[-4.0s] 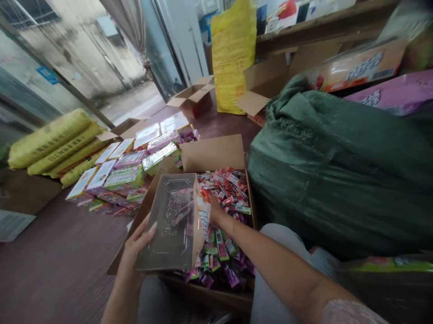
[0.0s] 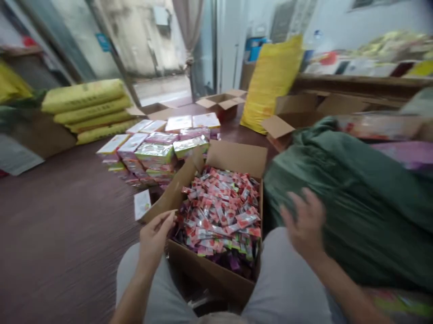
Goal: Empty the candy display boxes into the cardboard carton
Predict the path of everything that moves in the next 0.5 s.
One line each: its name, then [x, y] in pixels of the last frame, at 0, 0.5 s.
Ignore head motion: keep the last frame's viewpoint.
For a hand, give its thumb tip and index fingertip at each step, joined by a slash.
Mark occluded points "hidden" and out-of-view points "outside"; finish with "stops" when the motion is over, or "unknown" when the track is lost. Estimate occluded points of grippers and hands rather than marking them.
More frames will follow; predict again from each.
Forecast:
left hand: [174, 214]/[174, 211] [133, 200]/[127, 203]
right hand: [283, 209]/[289, 194] [198, 212]/[200, 205]

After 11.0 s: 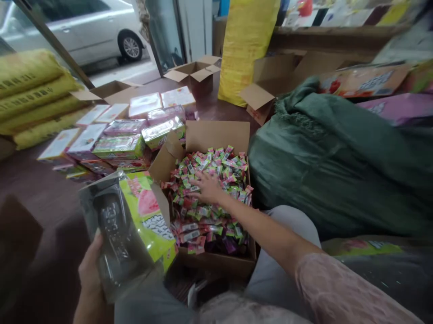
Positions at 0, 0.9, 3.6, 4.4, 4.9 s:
green guava candy display box with clear tray: [129, 232] [128, 283] outside hidden hidden
cardboard carton of loose candy sticks: [208, 198] [208, 198] [208, 198] [216, 209] [215, 208]
left hand: [106, 236]/[109, 224] [96, 287]/[107, 277] [193, 269]/[187, 252] [179, 273]/[182, 267] [162, 319]/[172, 298]
right hand: [190, 193]/[191, 181] [182, 241]/[183, 221] outside [244, 246]/[249, 242] unknown

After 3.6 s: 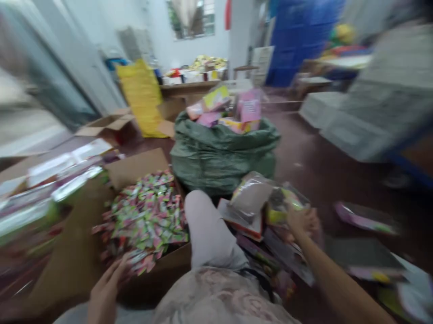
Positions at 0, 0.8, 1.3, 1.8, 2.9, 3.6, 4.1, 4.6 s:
cardboard carton of loose candy sticks: [135, 225] [150, 223] [152, 224] [153, 225] [131, 199] [121, 189] [132, 195] [135, 207]
left hand: [127, 266]/[124, 263] [121, 285]/[126, 282] [102, 321]/[114, 306] outside [80, 273]/[77, 289] [54, 258]/[50, 282] [151, 244]/[142, 242] [151, 242]/[143, 236]
right hand: [290, 202]/[304, 203] [188, 234]/[193, 229] unknown

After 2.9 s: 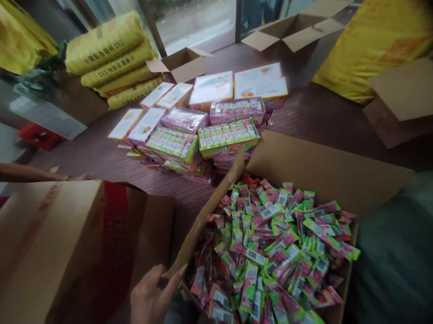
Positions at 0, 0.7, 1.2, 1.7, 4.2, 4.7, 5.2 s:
cardboard carton of loose candy sticks: [271, 252] [280, 243] [272, 230] [259, 248] [226, 257] [236, 284] [227, 273]
left hand: [175, 272]/[167, 274] [165, 272]/[157, 259] [240, 313]/[231, 282] [241, 311]/[236, 279] [213, 256]/[229, 233] [223, 284]/[242, 258] unknown

